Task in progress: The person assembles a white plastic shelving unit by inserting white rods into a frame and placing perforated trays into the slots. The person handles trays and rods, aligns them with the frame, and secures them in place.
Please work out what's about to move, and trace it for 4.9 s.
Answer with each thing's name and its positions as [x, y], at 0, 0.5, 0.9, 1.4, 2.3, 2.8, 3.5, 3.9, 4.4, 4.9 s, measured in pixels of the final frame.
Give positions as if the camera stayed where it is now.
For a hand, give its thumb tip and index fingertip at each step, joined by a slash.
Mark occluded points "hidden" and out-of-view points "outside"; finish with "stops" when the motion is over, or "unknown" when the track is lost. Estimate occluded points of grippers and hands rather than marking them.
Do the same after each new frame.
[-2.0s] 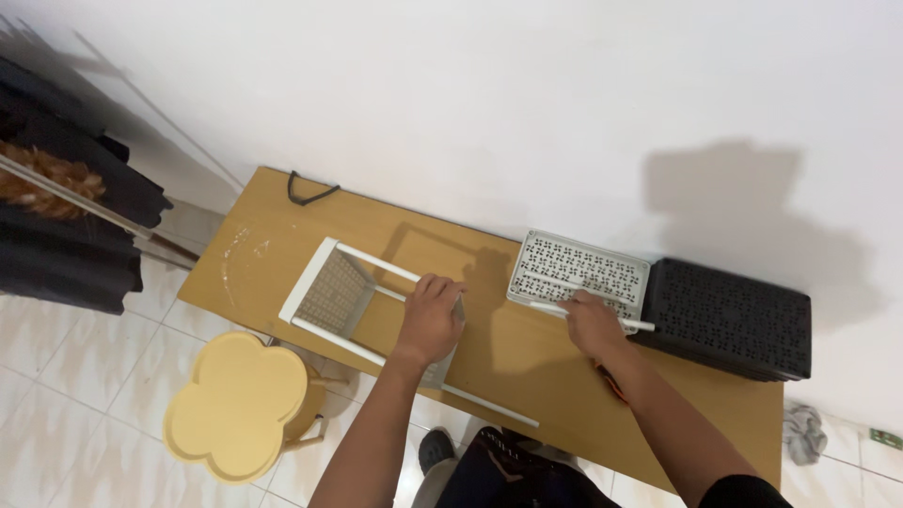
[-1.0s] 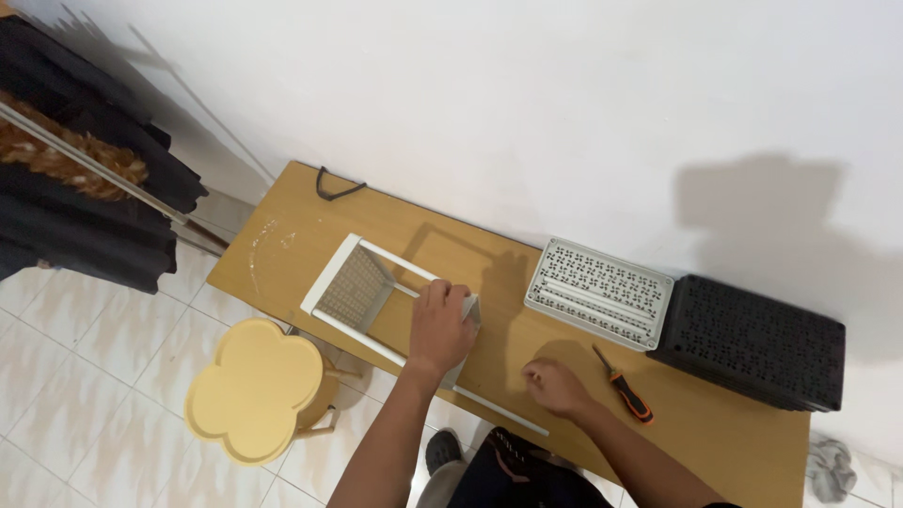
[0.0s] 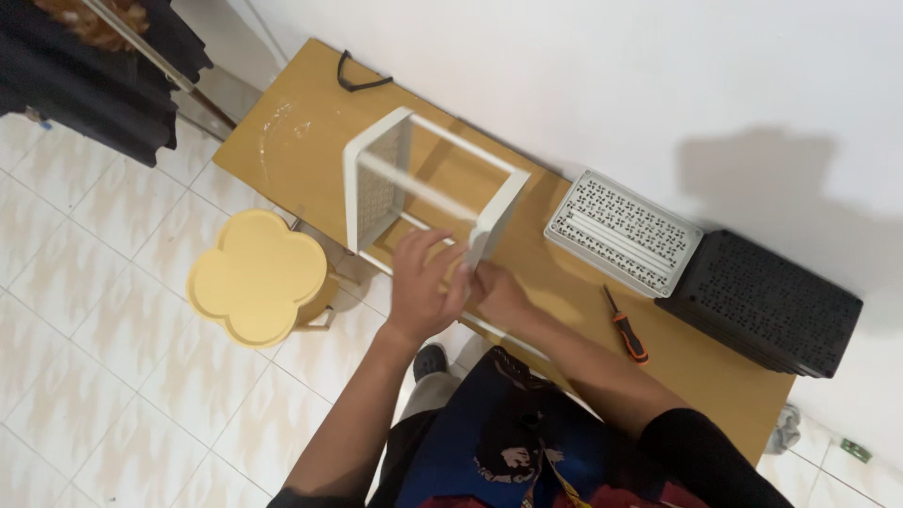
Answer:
white plastic shelving unit: [423, 205] [430, 231] [412, 238] [429, 234] [422, 240] [419, 235] [420, 226] [422, 225] [419, 231] [421, 233]
white plastic rod: [508, 339] [534, 321] [577, 295] [578, 299] [569, 302] [560, 298] [549, 293] [563, 306] [628, 261] [619, 251]
left hand: [461, 268]/[461, 246] [455, 336]/[427, 284] [451, 309]/[466, 275] [490, 308]/[491, 272] [505, 286]/[496, 242] [500, 270]/[501, 233] [500, 266]/[516, 243] [503, 270]/[515, 246] [502, 268]/[504, 222] [467, 325]/[445, 292]
right hand: [464, 279]/[468, 278] [518, 218]/[497, 224] [514, 234]/[492, 242] [578, 271]/[552, 281] [522, 264]/[521, 256] [515, 256]/[521, 269] [513, 261]/[517, 251] [537, 268]/[521, 283] [595, 250]/[588, 239] [592, 237]/[587, 229]

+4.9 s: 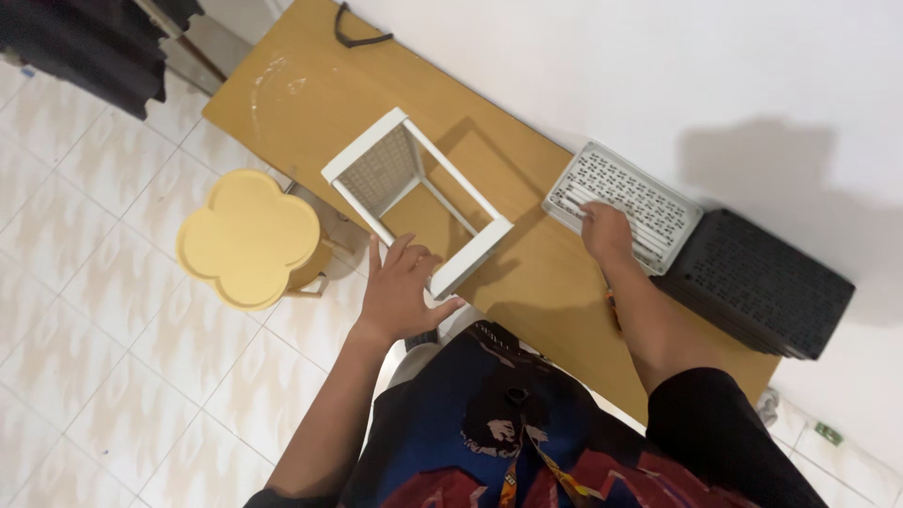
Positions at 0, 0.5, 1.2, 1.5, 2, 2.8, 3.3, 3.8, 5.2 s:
white plastic shelving unit: [416, 202] [438, 216] [465, 202] [474, 202] [444, 208] [437, 219] [427, 231] [423, 237] [412, 236]
left hand: [458, 298]/[438, 263] [406, 240]/[399, 242] [389, 224]/[398, 221] [418, 225]/[378, 210] [517, 276]/[524, 269] [495, 307]/[503, 302] [526, 278]/[511, 271] [530, 253]/[514, 235] [513, 270]/[506, 255]
right hand: [587, 217]/[583, 208] [551, 226]/[546, 219] [567, 226]/[543, 220] [564, 225]/[539, 238] [487, 276]/[492, 256] [492, 296]/[487, 269] [506, 247]/[504, 229] [492, 266]/[491, 253] [483, 271]/[483, 261]

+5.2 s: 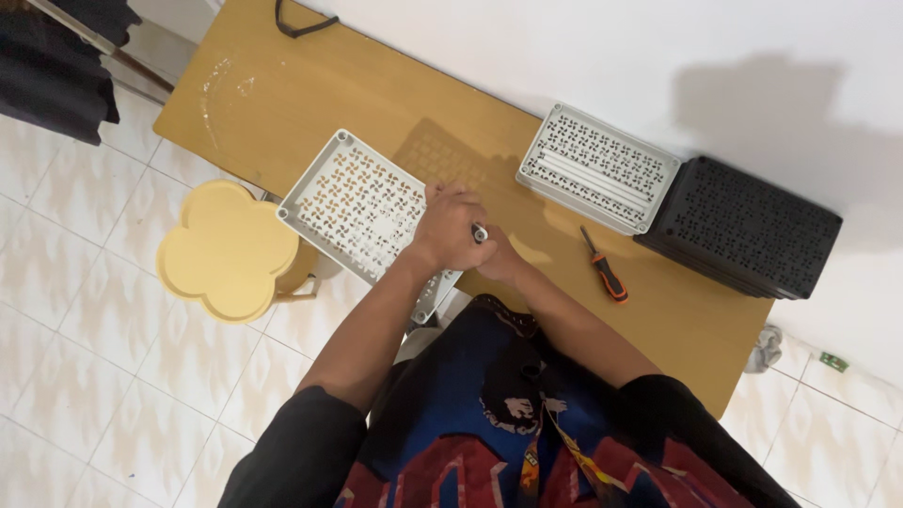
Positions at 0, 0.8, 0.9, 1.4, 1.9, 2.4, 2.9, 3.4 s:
white plastic shelving unit: [381, 226] [381, 229] [380, 232] [392, 256] [377, 260] [377, 212] [379, 209] [384, 207]
orange and black screwdriver: [604, 267] [604, 267] [604, 267] [604, 267] [608, 272] [528, 254] [468, 240] [419, 214]
left hand: [487, 244]/[478, 230] [488, 241]/[471, 233] [486, 246]/[476, 235] [492, 267]/[489, 202] [484, 248]/[460, 231] [485, 284]/[446, 212] [472, 289]/[450, 218] [474, 282]/[454, 215]
right hand: [462, 249]/[460, 238] [457, 251]/[458, 239] [458, 247]/[459, 239] [474, 257]/[474, 222] [601, 277]/[613, 249] [547, 256]/[542, 238] [530, 241]/[521, 225] [461, 201]/[479, 193]

